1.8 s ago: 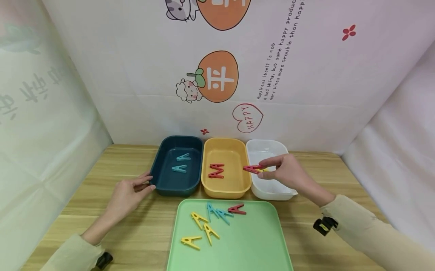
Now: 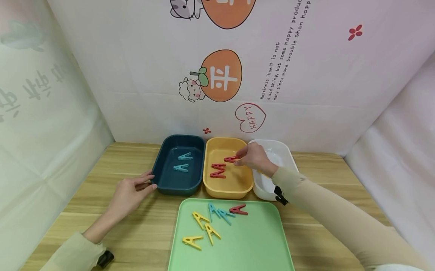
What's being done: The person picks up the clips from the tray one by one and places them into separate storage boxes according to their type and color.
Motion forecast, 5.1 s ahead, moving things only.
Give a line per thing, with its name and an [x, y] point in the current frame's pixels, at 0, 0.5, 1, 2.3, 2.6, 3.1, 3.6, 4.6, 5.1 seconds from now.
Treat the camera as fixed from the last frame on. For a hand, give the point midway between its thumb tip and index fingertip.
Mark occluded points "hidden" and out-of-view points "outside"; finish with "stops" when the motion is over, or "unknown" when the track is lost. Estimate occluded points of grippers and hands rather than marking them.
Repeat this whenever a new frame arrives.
red clothespin: [231, 160] [235, 169] stops
red clothespin: [238, 210] [238, 210] [238, 210] [238, 210] [238, 210] [238, 210] [239, 210] [243, 213] [246, 215]
right hand: [239, 160] [242, 157] [255, 174] [264, 216] [262, 216] [254, 215] [250, 216] [251, 216] [254, 219]

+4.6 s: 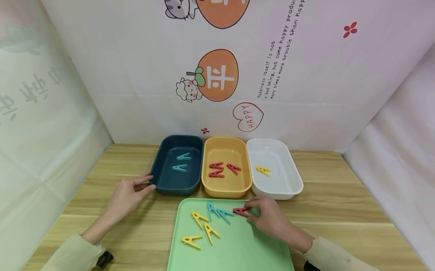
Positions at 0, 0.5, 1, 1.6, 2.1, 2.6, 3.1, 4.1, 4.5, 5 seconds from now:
red clothespin: [241, 212] [245, 214] [246, 215] [248, 216] [251, 217] [254, 217] [257, 212] [261, 188] [259, 176] [251, 163]
right hand: [249, 215] [253, 217] [255, 219] [257, 220] [261, 219] [264, 218] [267, 215] [272, 190] [270, 179] [261, 166]

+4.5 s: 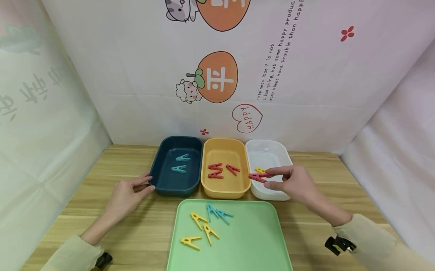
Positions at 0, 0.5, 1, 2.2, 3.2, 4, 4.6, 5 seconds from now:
red clothespin: [258, 177] [250, 164] [238, 158] [227, 165] [231, 174] stops
right hand: [269, 180] [260, 167] [248, 160] [236, 165] [259, 181] [264, 213] [253, 219] [241, 215]

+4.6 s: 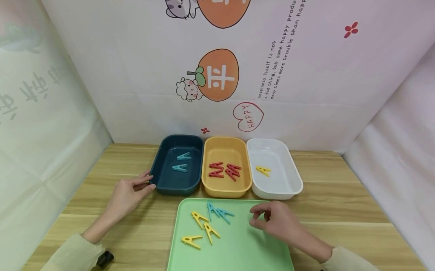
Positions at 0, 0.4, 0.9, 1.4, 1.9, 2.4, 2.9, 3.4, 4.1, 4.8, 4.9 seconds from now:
light blue clothespin: [224, 215] [224, 215] [224, 215] [225, 214] [232, 217] [234, 218] [236, 219] [244, 220] [251, 222] [256, 221] [256, 219]
right hand: [254, 218] [242, 215] [234, 217] [234, 220] [241, 222] [243, 222] [247, 223] [255, 220] [261, 223] [266, 220] [267, 219]

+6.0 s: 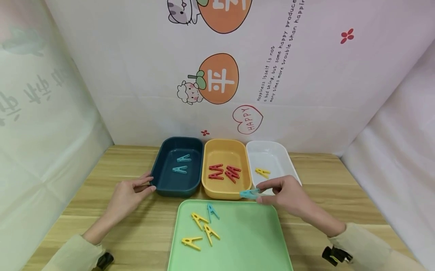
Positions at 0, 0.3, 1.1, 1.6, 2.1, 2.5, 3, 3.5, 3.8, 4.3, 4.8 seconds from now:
light blue clothespin: [249, 194] [243, 184] [216, 163] [201, 157] [191, 153] [185, 155] [179, 156] [181, 159] stops
right hand: [260, 194] [254, 185] [225, 164] [211, 158] [200, 153] [193, 154] [187, 155] [190, 155] [196, 160] [214, 181] [236, 200]

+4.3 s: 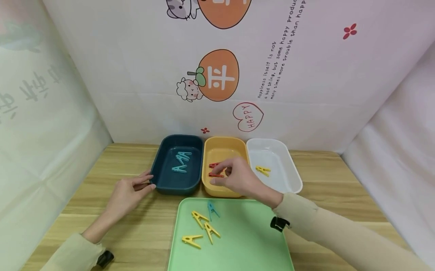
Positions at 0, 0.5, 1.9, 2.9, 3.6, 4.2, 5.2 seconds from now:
yellow clothespin: [211, 231] [211, 231] [214, 229] [233, 228] [239, 227] [244, 226] [260, 208]
right hand: [214, 179] [236, 199] [219, 235] [244, 230] [248, 228] [254, 226] [270, 208]

